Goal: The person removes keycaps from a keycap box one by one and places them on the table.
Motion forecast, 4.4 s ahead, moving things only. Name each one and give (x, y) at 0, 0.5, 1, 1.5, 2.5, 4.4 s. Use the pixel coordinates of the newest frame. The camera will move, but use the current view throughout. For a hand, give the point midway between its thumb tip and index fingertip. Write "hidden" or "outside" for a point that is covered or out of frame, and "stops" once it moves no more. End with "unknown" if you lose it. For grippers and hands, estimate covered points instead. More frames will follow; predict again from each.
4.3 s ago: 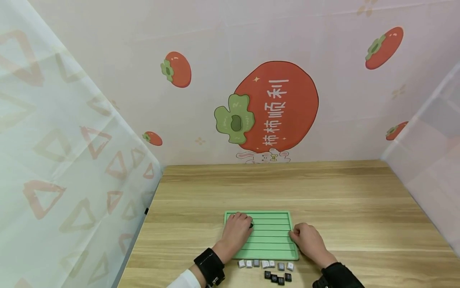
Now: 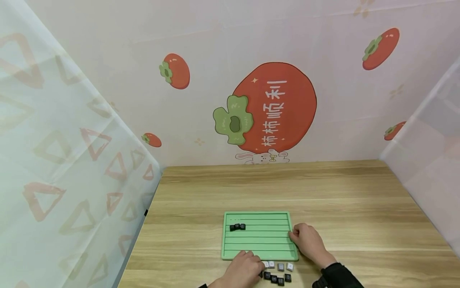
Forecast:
left hand: (259, 277) (261, 278) (260, 265) (253, 249) (241, 225) (243, 234)

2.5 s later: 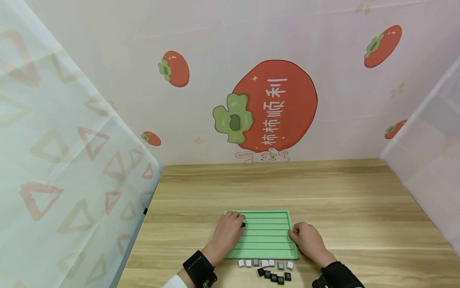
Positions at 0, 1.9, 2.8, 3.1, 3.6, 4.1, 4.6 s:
black keycap: (243, 225) (245, 230) (250, 242) (252, 246) (256, 255) (258, 263) (258, 270)
left hand: (241, 224) (243, 233) (249, 245) (251, 249) (256, 258) (257, 268) (257, 275)

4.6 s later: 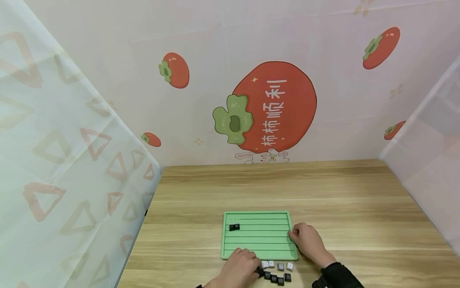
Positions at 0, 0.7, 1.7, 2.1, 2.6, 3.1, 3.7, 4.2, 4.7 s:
left hand: (257, 276) (256, 276) (255, 274) (255, 267) (250, 252) (243, 240) (234, 229) stops

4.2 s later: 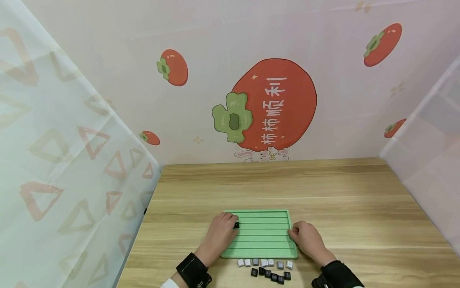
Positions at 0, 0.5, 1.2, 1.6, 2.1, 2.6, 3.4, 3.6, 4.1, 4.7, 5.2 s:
black keycap: (236, 225) (237, 225) (237, 224) (240, 227) (243, 235) (245, 245) (247, 257) (247, 259) (248, 265) stops
left hand: (234, 226) (235, 227) (235, 226) (237, 230) (240, 238) (243, 247) (247, 259) (247, 262) (247, 268) stops

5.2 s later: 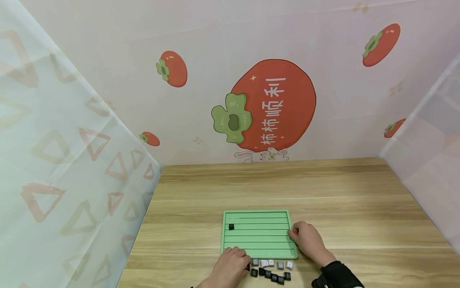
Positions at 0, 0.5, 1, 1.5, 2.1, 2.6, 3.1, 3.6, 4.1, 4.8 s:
left hand: (246, 272) (245, 271) (247, 266) (243, 253) (236, 239) (229, 228) (229, 227) (229, 229) (228, 228) (233, 237)

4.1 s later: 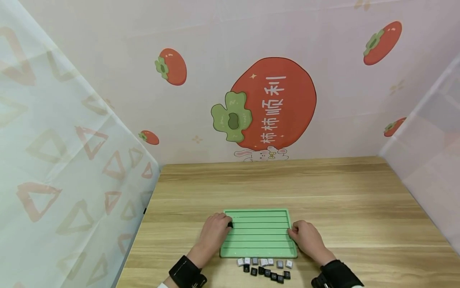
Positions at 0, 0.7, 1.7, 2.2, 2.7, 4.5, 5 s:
black keycap: (230, 225) (235, 233) (237, 245) (238, 251) (239, 258) (237, 268) (238, 270)
left hand: (228, 227) (233, 236) (235, 248) (236, 254) (238, 260) (235, 275) (236, 275)

